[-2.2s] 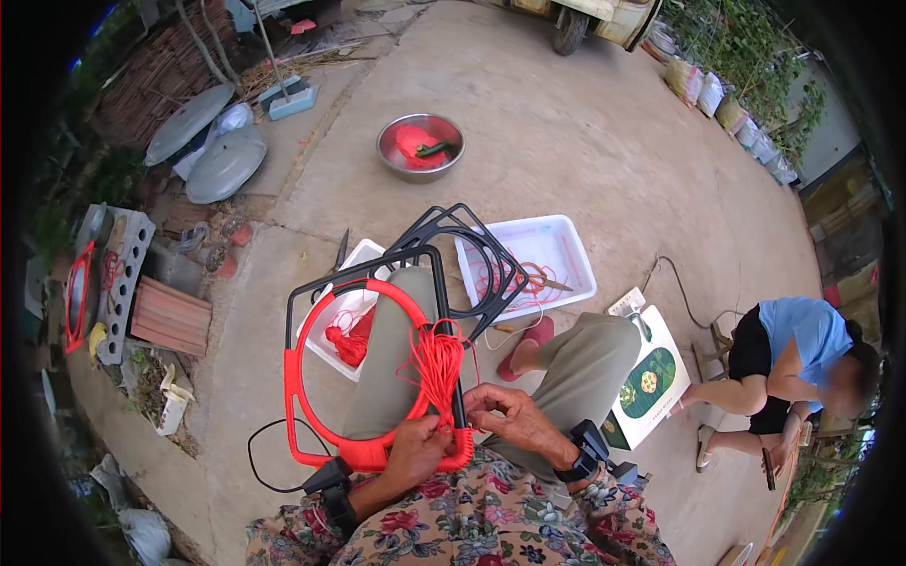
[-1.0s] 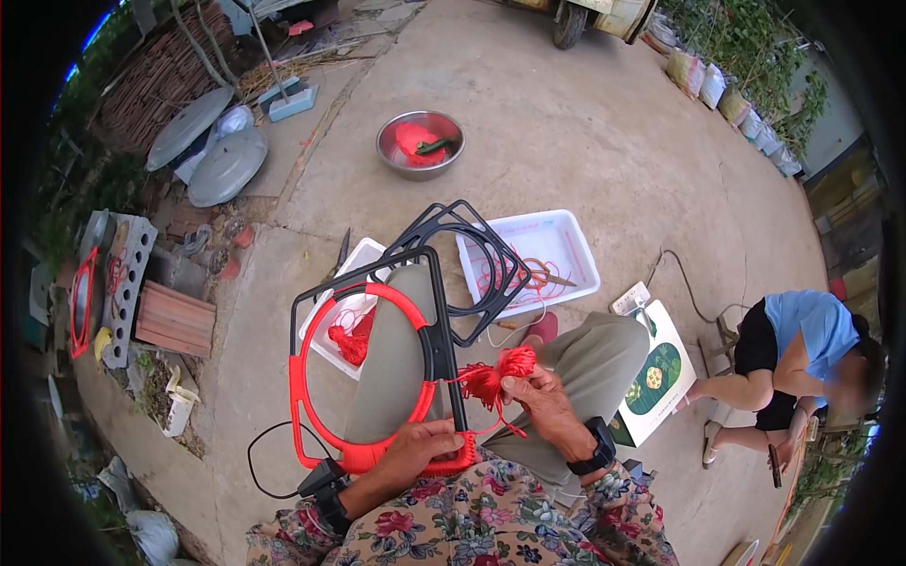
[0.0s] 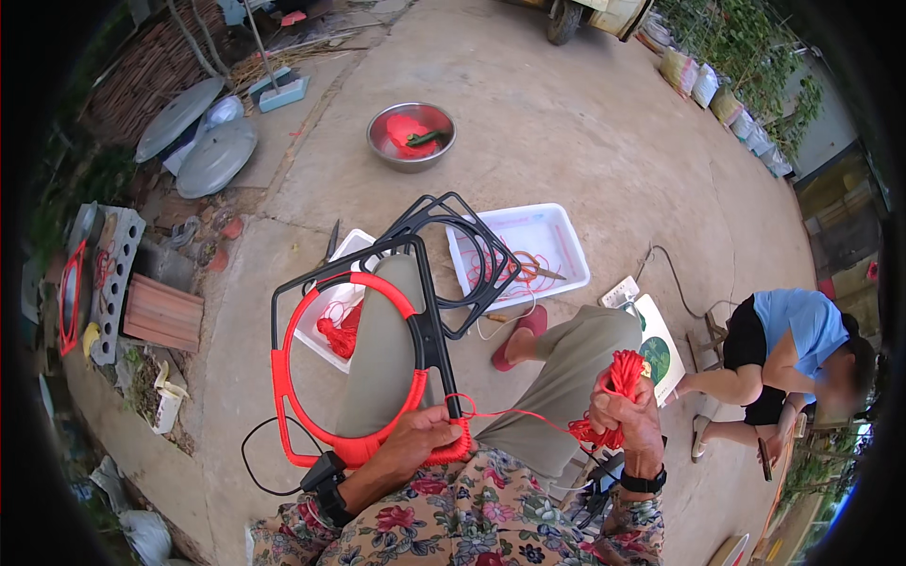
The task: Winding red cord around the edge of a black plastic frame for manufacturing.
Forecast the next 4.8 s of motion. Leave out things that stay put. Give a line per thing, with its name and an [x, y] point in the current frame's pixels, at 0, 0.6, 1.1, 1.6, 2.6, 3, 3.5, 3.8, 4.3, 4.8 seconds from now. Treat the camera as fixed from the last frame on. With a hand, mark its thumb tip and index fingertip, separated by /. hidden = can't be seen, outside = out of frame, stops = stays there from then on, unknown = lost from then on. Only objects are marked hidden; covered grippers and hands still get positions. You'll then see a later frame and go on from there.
bundle of red cord: [613, 400] [510, 418] [497, 402] [499, 422] [466, 419] [473, 377] [461, 394] [457, 396] [513, 346] [454, 395]
left hand: [458, 427]/[471, 415] [456, 427]/[468, 417] [452, 418]/[453, 409] [451, 422]/[441, 396] [446, 395]/[452, 390] [459, 415]/[465, 405] [455, 409]/[458, 402] [454, 413]/[458, 405] [432, 395]/[437, 394] [435, 396]/[435, 392]
right hand: [600, 398]/[601, 384] [489, 418]/[486, 423] [477, 411]/[477, 397] [480, 423]/[482, 429] [474, 433]/[474, 410] [474, 379]/[490, 374] [504, 365]/[502, 359] [456, 385]/[453, 369] [549, 317]/[531, 310] [461, 377]/[456, 369]

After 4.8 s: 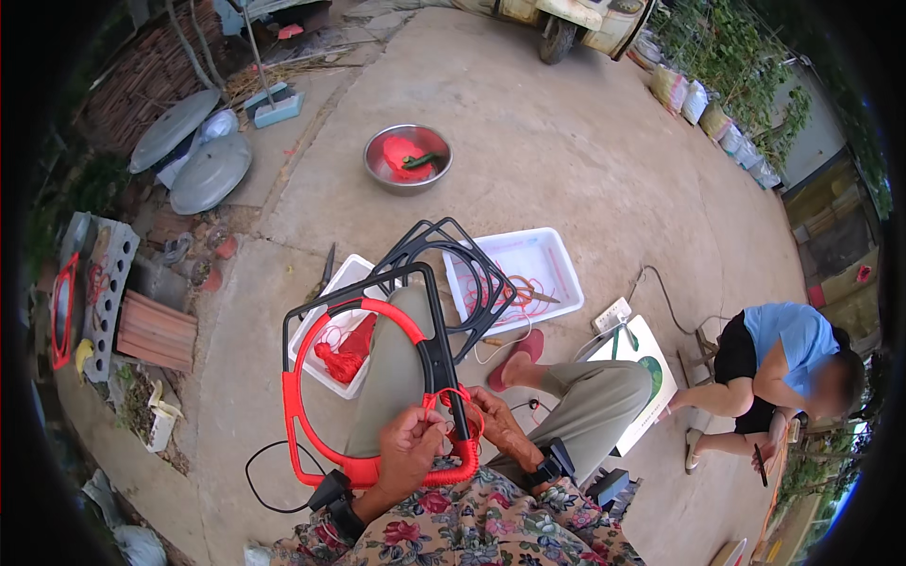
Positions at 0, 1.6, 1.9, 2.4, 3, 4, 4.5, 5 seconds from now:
black plastic frame partly wrapped in red cord: [368, 375] [353, 376] [362, 375] [355, 373] [359, 374] [353, 377] [351, 376] [341, 377]
bundle of red cord: [456, 422] [424, 414] [472, 366] [643, 338] [501, 427] [442, 431] [428, 415] [432, 416]
left hand: [441, 426]/[441, 422] [415, 422]/[408, 407] [425, 419]/[419, 406] [439, 437]/[446, 432] [441, 430]/[443, 420] [432, 433]/[426, 406] [426, 432]/[424, 421] [438, 432]/[443, 424]
right hand: [463, 405]/[458, 397] [445, 424]/[438, 396] [499, 355]/[480, 351] [666, 313]/[637, 315] [507, 437]/[493, 420] [451, 440]/[436, 425] [466, 414]/[458, 395] [449, 426]/[437, 395]

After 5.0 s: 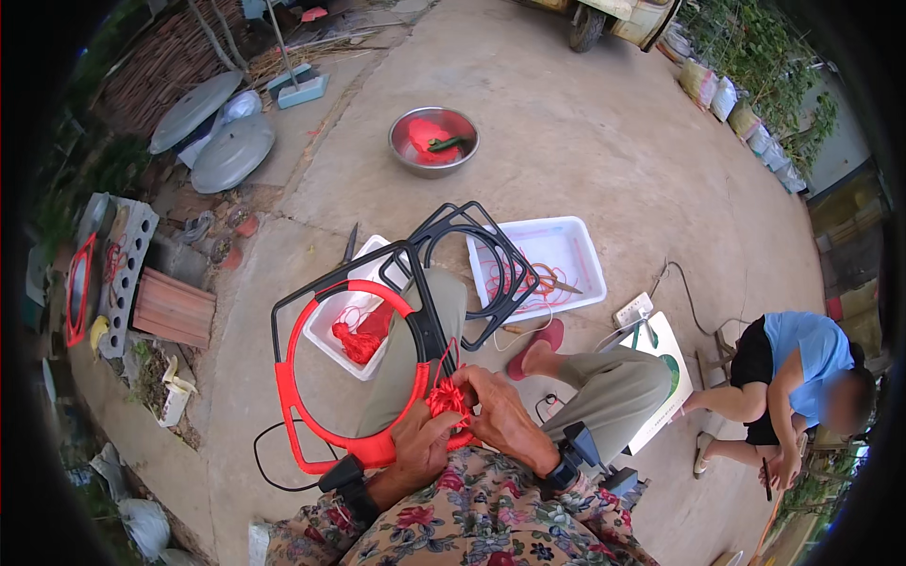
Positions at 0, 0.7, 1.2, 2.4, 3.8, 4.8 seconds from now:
black plastic frame partly wrapped in red cord: [357, 358] [362, 360] [371, 356] [374, 364] [381, 365] [383, 367]
bundle of red cord: [447, 403] [670, 343] [511, 401] [534, 424] [458, 391] [453, 402]
left hand: [452, 420]/[458, 412] [453, 414]/[451, 403] [477, 425]/[476, 413] [463, 426]/[470, 434] [437, 423]/[446, 419] [451, 438]/[464, 432]
right hand: [464, 414]/[454, 381] [689, 320]/[680, 316] [500, 393]/[497, 375] [524, 419]/[524, 404] [493, 418]/[492, 411] [487, 415]/[489, 391]

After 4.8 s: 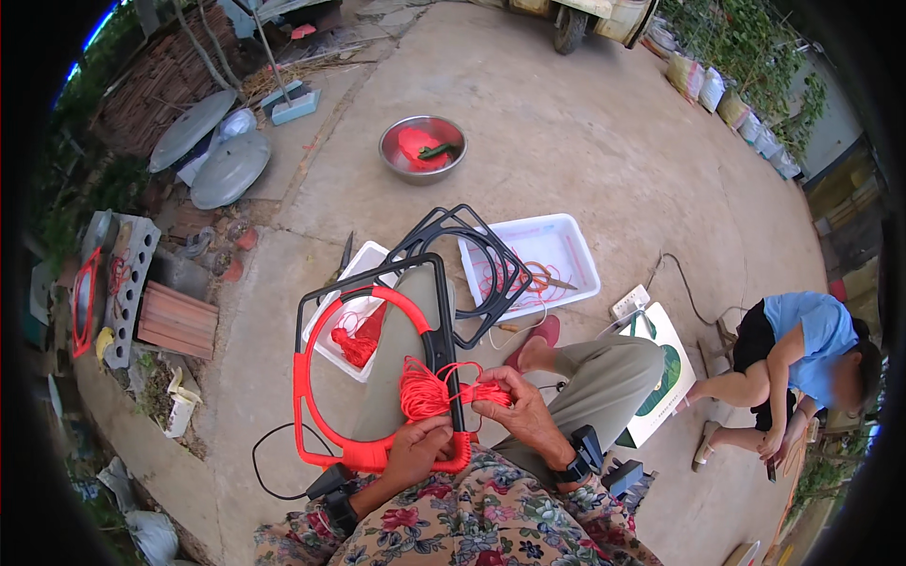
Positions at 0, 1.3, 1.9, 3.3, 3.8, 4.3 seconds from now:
bundle of red cord: [444, 393] [506, 418] [540, 441] [505, 432] [448, 428] [436, 412]
left hand: [445, 430]/[457, 424] [463, 430]/[472, 439] [454, 427]/[467, 433] [444, 415]/[443, 418] [435, 411]/[436, 408] [432, 420]/[425, 425]
right hand: [478, 405]/[479, 382] [486, 411]/[476, 399] [516, 446]/[524, 454] [503, 450]/[501, 427] [464, 451]/[454, 422] [466, 422]/[451, 410]

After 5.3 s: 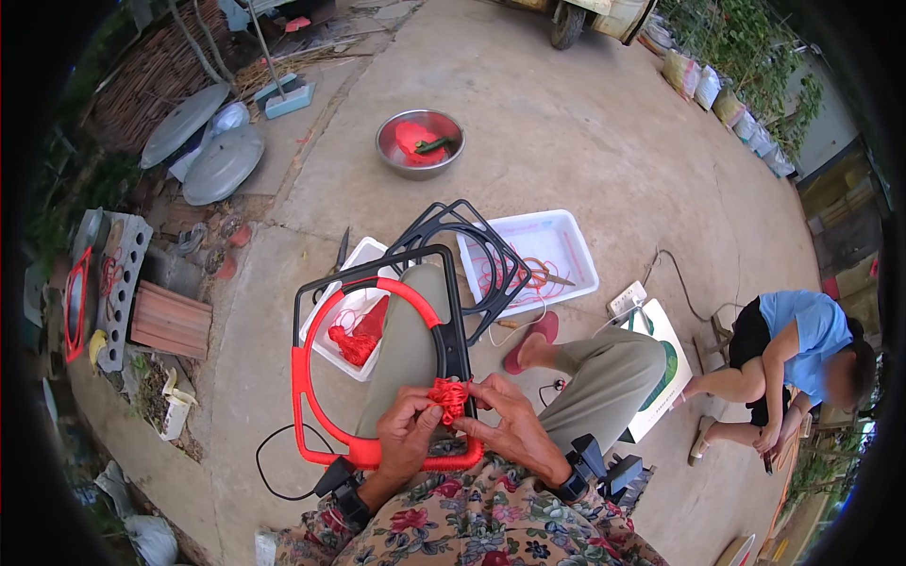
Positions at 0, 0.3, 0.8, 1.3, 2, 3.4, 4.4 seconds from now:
black plastic frame partly wrapped in red cord: [377, 358] [376, 359] [374, 357] [379, 358] [384, 357] [483, 304] hidden
bundle of red cord: [447, 399] [449, 405] [638, 366] [519, 399] [534, 438] [588, 382] [595, 376]
left hand: [438, 410]/[436, 409] [441, 411]/[441, 410] [442, 410]/[441, 411] [468, 441]/[459, 427] [468, 426]/[471, 422] [442, 372]/[444, 391] [466, 334]/[470, 350]
right hand: [461, 426]/[462, 391] [457, 417]/[452, 393] [664, 334]/[642, 332] [504, 389]/[498, 385] [517, 442]/[514, 444] [591, 355]/[578, 339] [591, 373]/[583, 361]

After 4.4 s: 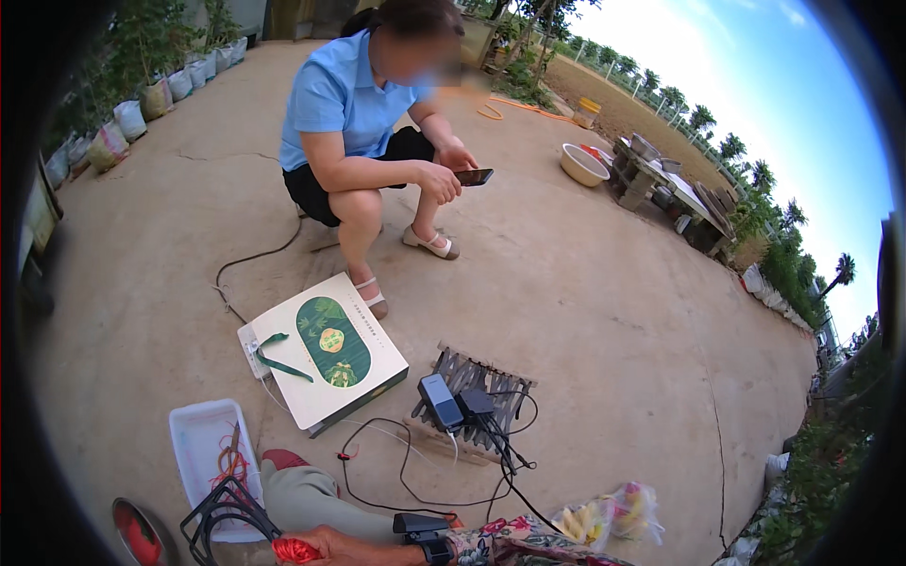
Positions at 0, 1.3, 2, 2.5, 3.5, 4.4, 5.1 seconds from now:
bundle of red cord: [294, 549] outside outside outside outside stops
right hand: outside/[282, 559] [513, 229]/[504, 224] [383, 509]/[385, 511] [416, 526]/[418, 527] [235, 429]/[247, 346] [298, 371]/[252, 368] [321, 361]/[275, 355]

